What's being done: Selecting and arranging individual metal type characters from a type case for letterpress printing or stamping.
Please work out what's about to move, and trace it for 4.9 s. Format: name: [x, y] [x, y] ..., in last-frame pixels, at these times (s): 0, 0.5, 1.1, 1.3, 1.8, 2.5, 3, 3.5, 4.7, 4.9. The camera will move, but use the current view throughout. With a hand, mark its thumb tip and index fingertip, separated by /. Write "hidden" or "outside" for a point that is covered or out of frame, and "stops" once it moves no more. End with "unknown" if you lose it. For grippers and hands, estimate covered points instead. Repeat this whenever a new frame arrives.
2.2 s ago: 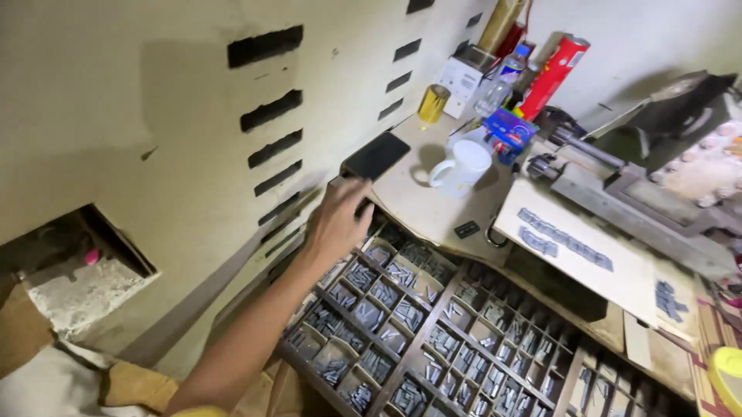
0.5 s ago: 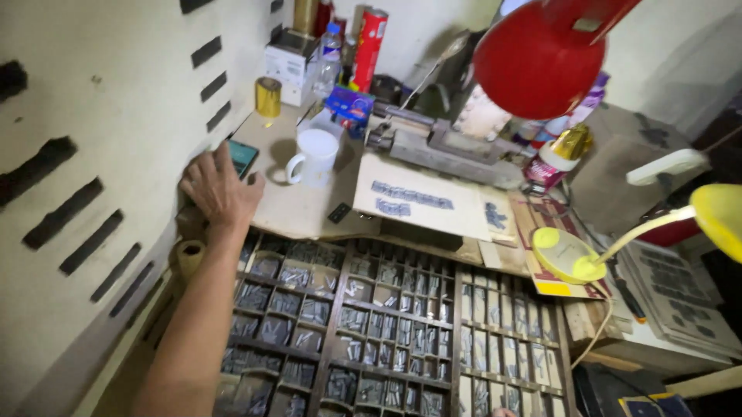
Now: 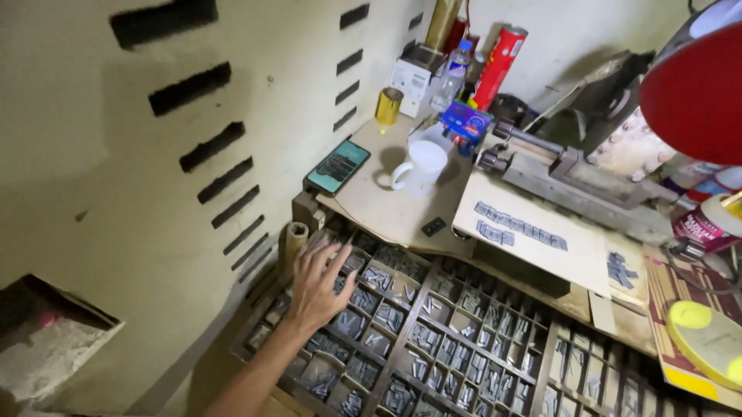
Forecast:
small bunch of metal type: [509, 239] [509, 239] [509, 239] [509, 239] [509, 239] [522, 248] [459, 372] outside outside outside
left hand: [353, 270]/[351, 245] [377, 306]/[382, 283] [461, 254]/[479, 228] [462, 256]/[482, 233] [465, 257]/[482, 233] [449, 295]/[460, 249] [438, 378]/[459, 371] outside outside outside

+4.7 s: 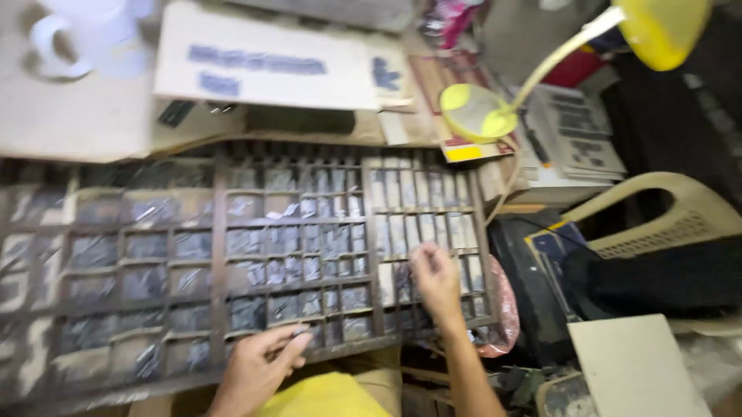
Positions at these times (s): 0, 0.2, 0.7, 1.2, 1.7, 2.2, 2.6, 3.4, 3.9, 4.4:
small bunch of metal type: [301, 332] [310, 333] [314, 327] [327, 318] [349, 315] [349, 321] [344, 321] [346, 316] [342, 320] [343, 323]
left hand: [305, 339]/[308, 331] [314, 343]/[314, 328] [317, 343]/[316, 323] [329, 331]/[331, 311] [345, 322]/[352, 308] [343, 325]/[354, 309] [348, 327]/[354, 313] [346, 323]/[351, 310] stops
right hand: [416, 253]/[412, 261] [459, 202]/[459, 200] [463, 195]/[465, 191] [464, 265]/[459, 264] [393, 305]/[390, 298] [353, 327]/[352, 315] [384, 310]/[383, 305] [433, 250]/[432, 246] [347, 326]/[342, 312] [348, 322]/[345, 318]

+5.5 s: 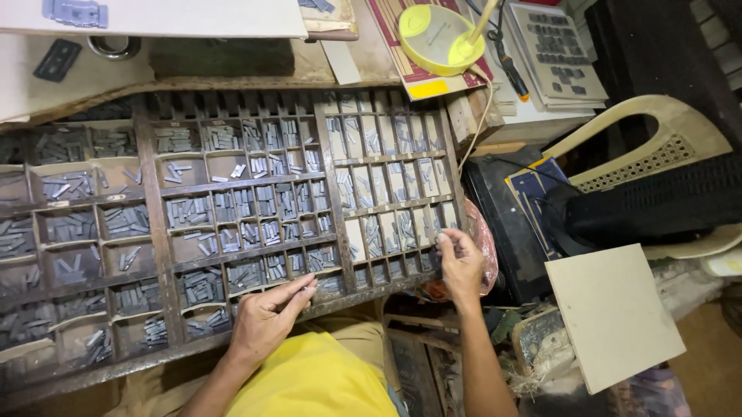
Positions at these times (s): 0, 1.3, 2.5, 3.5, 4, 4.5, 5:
small bunch of metal type: [313, 283] [308, 287] [309, 285] [293, 270] [296, 287] hidden hidden
left hand: [310, 296]/[311, 278] [310, 296]/[312, 278] [310, 295]/[311, 277] [290, 279]/[296, 262] [296, 303]/[292, 274] [161, 389]/[168, 401] [74, 387]/[93, 362]
right hand: [441, 238]/[438, 232] [381, 139]/[380, 136] [376, 175]/[395, 148] [324, 228]/[317, 223] [306, 283]/[300, 282] [57, 376]/[58, 379] [380, 265]/[374, 258]

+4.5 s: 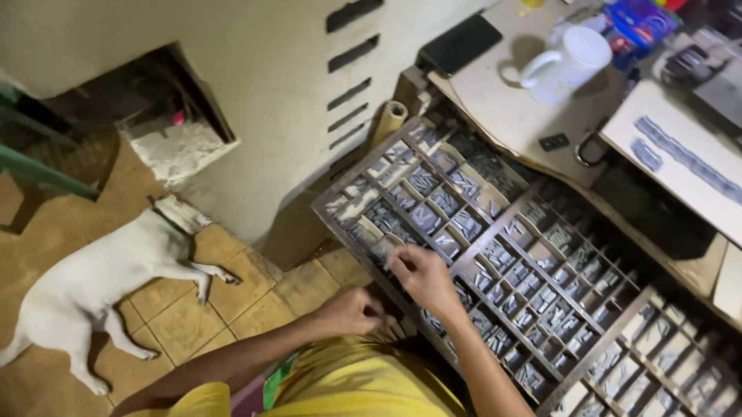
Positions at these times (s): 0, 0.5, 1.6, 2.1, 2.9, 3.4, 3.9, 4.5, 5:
wooden type case drawer: [516, 276] [502, 276] [505, 277] [519, 275] [538, 267] stops
small bunch of metal type: [650, 159] [650, 159] [650, 159] [650, 159] [650, 159] [650, 159] [650, 159] [666, 168] [578, 249]
left hand: [398, 323]/[385, 331] [373, 269]/[378, 265] [359, 228]/[338, 237] [373, 223]/[370, 209] [588, 160]/[622, 122] [607, 172]/[640, 143] [604, 170]/[640, 141] [613, 176]/[650, 135] [551, 262]/[567, 248]
right hand: [391, 262]/[385, 262] outside outside unknown

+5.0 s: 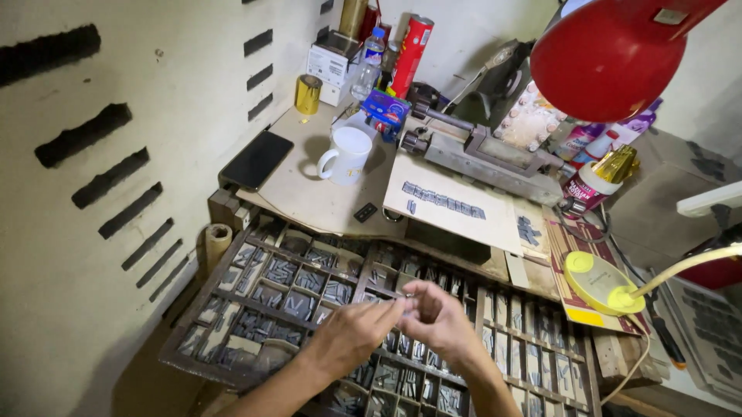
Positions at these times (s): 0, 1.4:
small bunch of metal type: [408, 299] outside
left hand: [397, 318]/[402, 301] outside/[414, 416]
right hand: [402, 321]/[400, 297] outside

